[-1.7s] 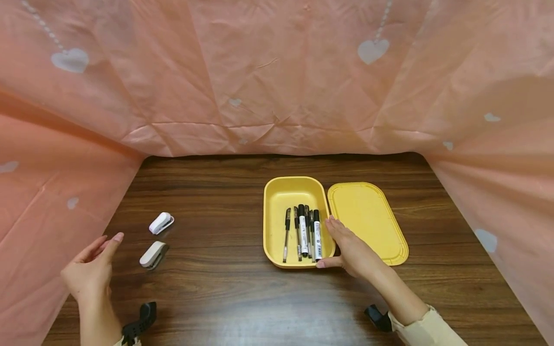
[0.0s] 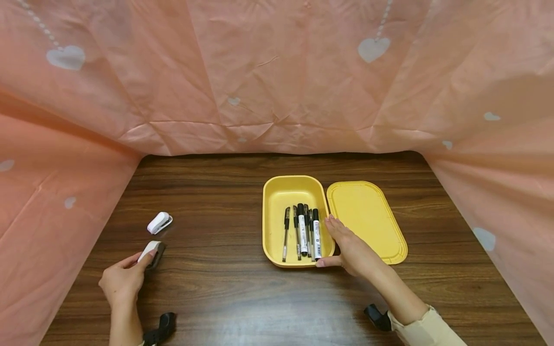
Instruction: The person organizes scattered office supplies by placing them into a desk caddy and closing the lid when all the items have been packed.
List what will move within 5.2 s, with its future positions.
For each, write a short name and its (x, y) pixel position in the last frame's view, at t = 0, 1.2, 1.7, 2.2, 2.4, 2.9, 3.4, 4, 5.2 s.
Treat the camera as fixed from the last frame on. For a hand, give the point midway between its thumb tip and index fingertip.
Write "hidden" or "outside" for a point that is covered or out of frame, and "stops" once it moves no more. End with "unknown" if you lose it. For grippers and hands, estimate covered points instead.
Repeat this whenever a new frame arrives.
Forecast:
white and gray mini stapler: (152, 254) (186, 191) (226, 171) (263, 164) (274, 165) (296, 175) (302, 185) (301, 192) hidden
left hand: (151, 252) (189, 190) (229, 170) (267, 164) (279, 164) (302, 174) (309, 184) (308, 192) unknown

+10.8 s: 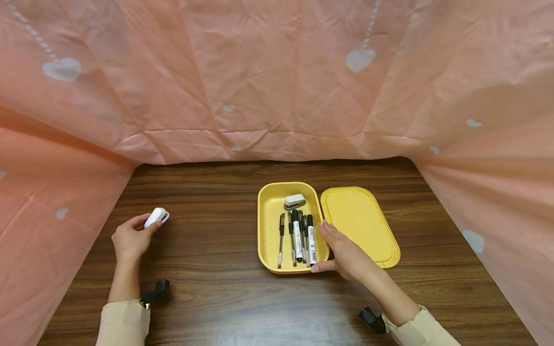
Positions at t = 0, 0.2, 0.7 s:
white mini stapler: (157, 218) (160, 210) (190, 183)
left hand: (160, 218) (163, 210) (191, 185)

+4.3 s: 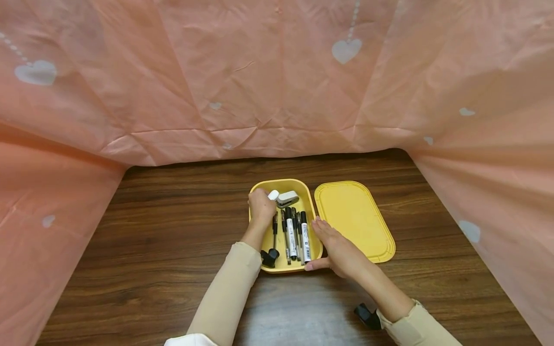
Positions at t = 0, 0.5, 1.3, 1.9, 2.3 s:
left hand: (275, 203) (276, 204) (275, 200) (274, 191) (272, 183)

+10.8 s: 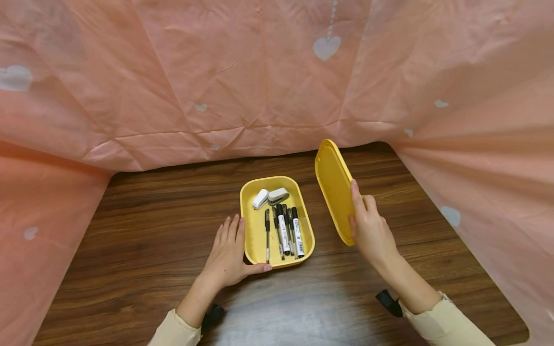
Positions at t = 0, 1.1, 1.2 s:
right hand: (356, 201) (341, 207) (341, 207)

